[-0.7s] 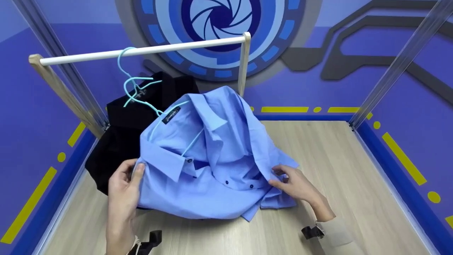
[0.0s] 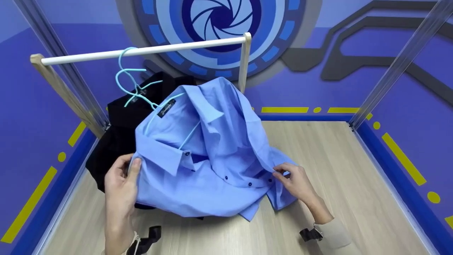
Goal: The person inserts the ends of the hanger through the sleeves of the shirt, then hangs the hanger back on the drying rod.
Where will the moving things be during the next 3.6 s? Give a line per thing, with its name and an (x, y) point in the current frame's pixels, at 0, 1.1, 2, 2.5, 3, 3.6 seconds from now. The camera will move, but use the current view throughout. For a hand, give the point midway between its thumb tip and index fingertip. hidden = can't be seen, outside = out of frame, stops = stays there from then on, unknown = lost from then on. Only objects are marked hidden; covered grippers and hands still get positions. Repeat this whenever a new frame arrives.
light blue button-up shirt: (209, 157) (205, 147) (211, 146) (210, 147) (210, 148) (205, 149)
turquoise wire hanger: (156, 107) (160, 91) (169, 84) stops
left hand: (144, 160) (144, 143) (148, 132) (150, 132) (148, 135) (144, 135)
right hand: (275, 175) (271, 174) (263, 178) (262, 183) (260, 192) (248, 193)

